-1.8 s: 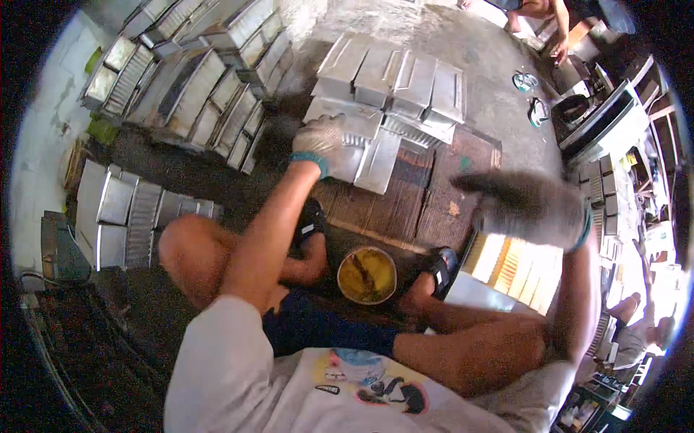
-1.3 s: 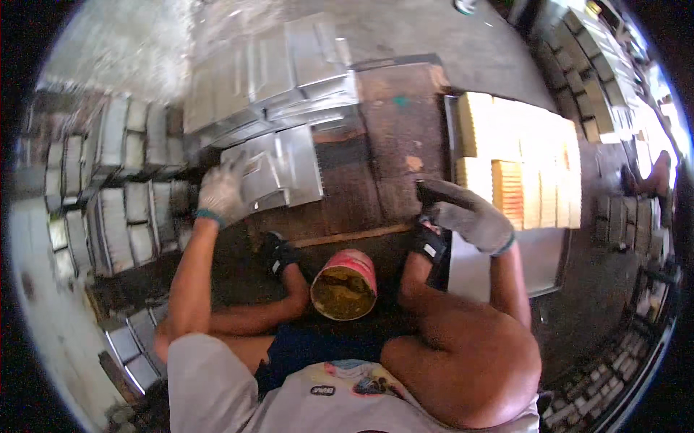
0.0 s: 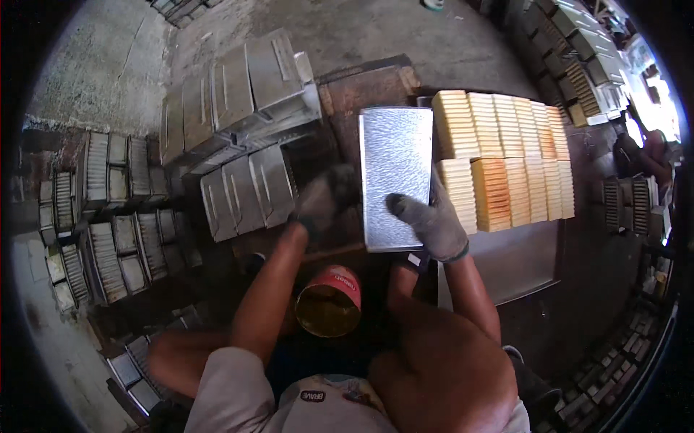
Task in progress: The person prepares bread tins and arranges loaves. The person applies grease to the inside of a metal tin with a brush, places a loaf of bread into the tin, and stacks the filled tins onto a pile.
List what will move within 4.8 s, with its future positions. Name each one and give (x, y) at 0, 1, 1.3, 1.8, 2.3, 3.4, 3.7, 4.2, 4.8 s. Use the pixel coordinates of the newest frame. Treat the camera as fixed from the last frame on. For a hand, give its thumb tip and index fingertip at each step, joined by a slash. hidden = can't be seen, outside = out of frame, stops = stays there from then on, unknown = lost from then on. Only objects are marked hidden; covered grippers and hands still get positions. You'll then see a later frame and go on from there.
ribbed metal bread tin with lid flaps: (396, 179) (420, 167) (385, 214) (396, 179) (504, 230) (452, 180) (318, 171) (368, 141) (248, 272)
ridged bread loaf: hidden (404, 131) (380, 215) (367, 168) (483, 214) (546, 268) (536, 250) hidden hidden
left hand: (355, 185)/(360, 172) (352, 197)/(357, 168) (331, 126)/(342, 101) (354, 134)/(375, 139) (312, 133)/(350, 134) (447, 197)/(442, 169) (304, 182)/(310, 173) (341, 167)/(340, 141) (214, 291)/(233, 261)
right hand: (404, 202)/(410, 162) (392, 209)/(397, 190) (387, 209)/(394, 183) (392, 213)/(422, 174) (512, 251)/(495, 234) (511, 267)/(500, 262) (507, 270)/(509, 274) (576, 329)/(600, 246) (314, 299)/(298, 272)

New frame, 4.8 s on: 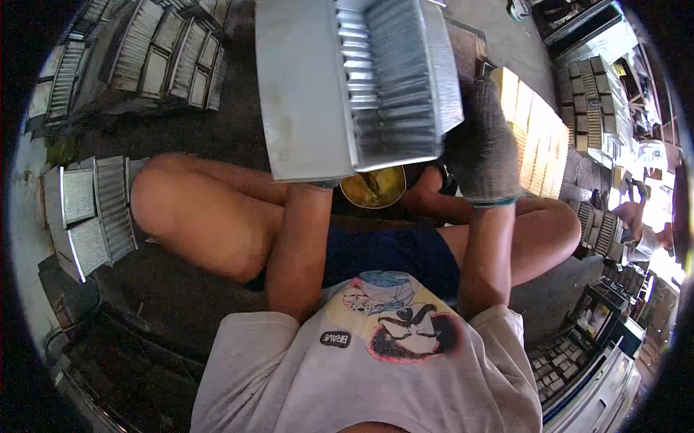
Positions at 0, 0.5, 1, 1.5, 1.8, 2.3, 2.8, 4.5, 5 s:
ribbed metal bread tin with lid flaps: (358, 87) (345, 75) (346, 74) (379, 99) (371, 93) (366, 84) (364, 78) (342, 73) (338, 76)
wooden-handled grease brush: (369, 185) (373, 167) (382, 172) (398, 182) (396, 160) (393, 126) (424, 139) (486, 90) (423, 107)
left hand: (302, 91)/(336, 75) (319, 97)/(348, 86) (314, 94)/(340, 83) (334, 97)/(357, 88) (342, 94)/(364, 87) (346, 91)/(364, 84) (338, 84)/(357, 77) (326, 88)/(337, 81) (345, 90)/(351, 82)
right hand: (441, 121)/(442, 92) (364, 165)/(368, 156) (460, 146)/(455, 132) (435, 178)/(419, 152) (448, 119)/(442, 97) (452, 95)/(444, 88) (456, 149)/(453, 133) (478, 120)/(483, 105) (480, 98)/(475, 93)

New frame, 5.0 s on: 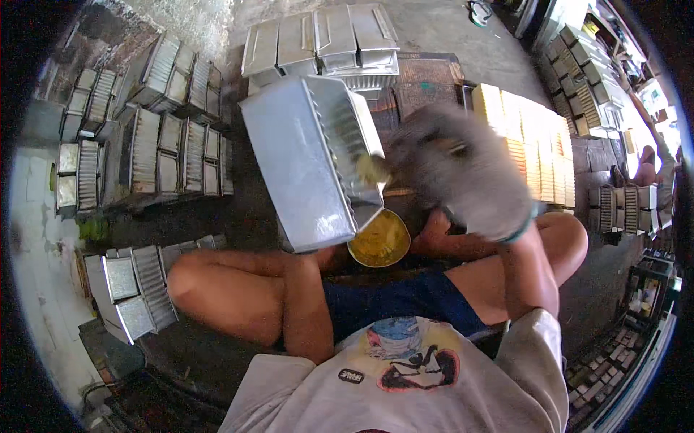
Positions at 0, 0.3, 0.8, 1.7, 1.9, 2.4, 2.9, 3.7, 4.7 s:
ribbed metal bread tin with lid flaps: (312, 162) (309, 151) (372, 161) (56, 329) (107, 155) (335, 143) (82, 302) (90, 299) (90, 299)
ribbed metal bread tin with lid flaps: hidden hidden (348, 123) (348, 123) (348, 123) (348, 123) (348, 123) (348, 123) (411, 155)
wooden-handled grease brush: (403, 162) (378, 237) stops
left hand: (323, 172)/(333, 158) (329, 173)/(337, 161) (373, 175)/(360, 152) unknown
right hand: (416, 160)/(417, 153) (412, 191)/(407, 174) (387, 179)/(384, 139) (330, 150)/(306, 44) (264, 182)/(228, 88) (396, 47)/(352, 65) outside/(423, 9) (495, 131)/(467, 125) (446, 150)/(429, 147)

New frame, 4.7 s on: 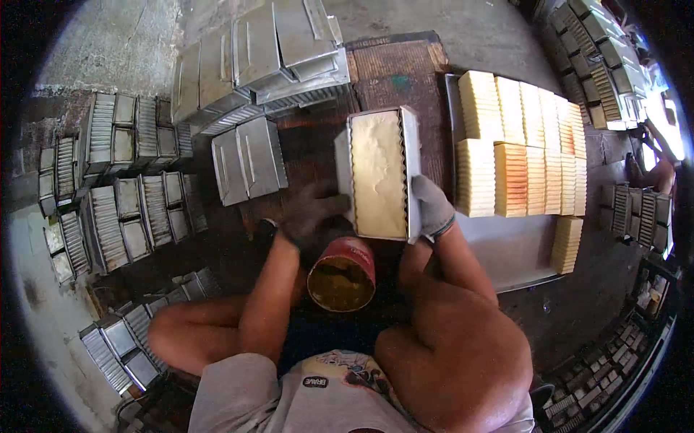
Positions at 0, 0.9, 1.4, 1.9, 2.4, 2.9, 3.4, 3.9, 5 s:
ribbed metal bread tin with lid flaps: (378, 173) (462, 166) (542, 261) (579, 289) (403, 105) (239, 190) (245, 208) (252, 208) (338, 226)
ridged bread loaf: (378, 173) (467, 158) (541, 259) (573, 278) (573, 278) (573, 278) hidden hidden hidden
wooden-handled grease brush: (342, 276) (342, 276) (342, 276) (342, 276) (342, 276) (342, 276) (342, 276) hidden (212, 310)
left hand: (344, 194)/(348, 187) (351, 130)/(372, 128) (334, 147)/(352, 149) (434, 184)/(451, 172) (380, 121)/(427, 122) (240, 212)/(277, 187) (215, 265)/(226, 231) (216, 257)/(220, 231) (279, 241)/(290, 239)
right hand: (413, 177)/(395, 169) (491, 191)/(469, 173) (528, 265)/(554, 279) (576, 306)/(577, 294) (486, 266)/(489, 265) (547, 300)/(549, 285) (339, 291)/(347, 279) (332, 270)/(334, 256) (253, 321)/(236, 296)

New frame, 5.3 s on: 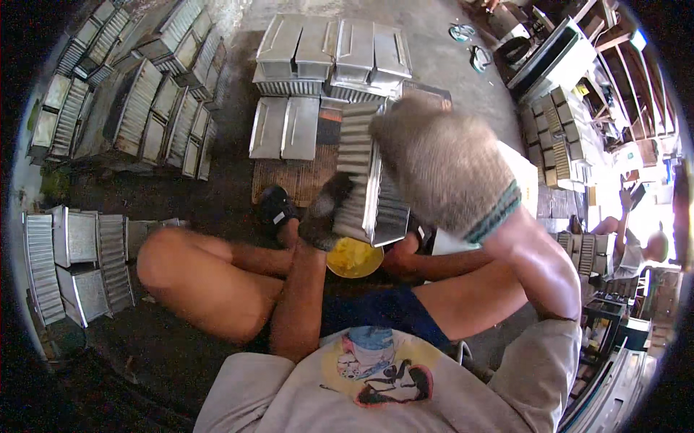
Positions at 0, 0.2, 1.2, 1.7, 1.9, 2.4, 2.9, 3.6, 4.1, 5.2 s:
ribbed metal bread tin with lid flaps: (371, 173) (371, 169) (353, 158) (314, 156) (280, 157) (350, 147) (41, 178) (54, 289) (54, 289) (36, 247)
wooden-handled grease brush: (413, 154) (410, 166) (399, 205) (427, 138) (400, 226) (349, 248) stops
crisscrossed stack of metal bread tins: (95, 260) (95, 260) (95, 260) (95, 260) (95, 260) (95, 260) (95, 260) (95, 260) (142, 256) (95, 244)
left hand: (340, 180)/(354, 185) (324, 178)/(343, 176) (299, 179)/(324, 165) (300, 176)/(324, 159) (273, 177)/(296, 152) (350, 174)/(324, 153) (236, 162)/(206, 131) (145, 273)/(139, 253) (174, 248)/(175, 241) (140, 237)/(142, 235)
right hand: (391, 186)/(386, 154) (410, 179)/(397, 152) (413, 202)/(399, 195) (449, 153)/(452, 139) (413, 246)/(402, 226) (392, 165)/(379, 142) unknown

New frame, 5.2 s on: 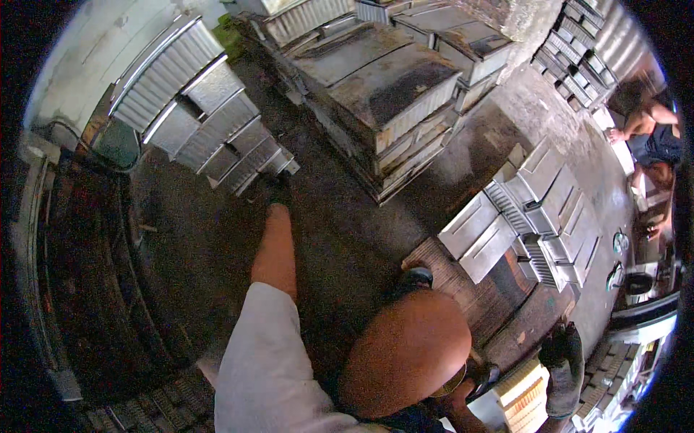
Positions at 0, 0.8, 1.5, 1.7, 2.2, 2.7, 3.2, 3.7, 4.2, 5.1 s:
ribbed metal bread tin with lid flaps: (163, 74) (215, 75) (215, 75) (215, 75) (215, 75) hidden hidden hidden hidden hidden
ribbed metal bread tin with lid flaps: (488, 249) (488, 249) (495, 281) (500, 306) (545, 350) (521, 383) (511, 427) outside (549, 397) (513, 305)
ridged bread loaf: hidden hidden hidden hidden hidden (519, 360) (510, 425) (479, 428) outside hidden
crisscrossed stack of metal bread tins: (222, 130) (284, 157) stops
left hand: (271, 172)/(273, 171) (491, 278)/(489, 257) (486, 279)/(481, 264) (486, 320)/(483, 309) (517, 313)/(514, 310) (547, 320)/(542, 331) (534, 295)/(528, 308) (525, 305)/(518, 313) (546, 391)/(540, 394) (469, 285)/(506, 300)
right hand: (553, 345)/(558, 315) (569, 387)/(573, 357) (496, 331)/(502, 315) (477, 327)/(485, 315) (530, 363)/(552, 349) (513, 388)/(516, 379) outside/(502, 431) outside outside outside

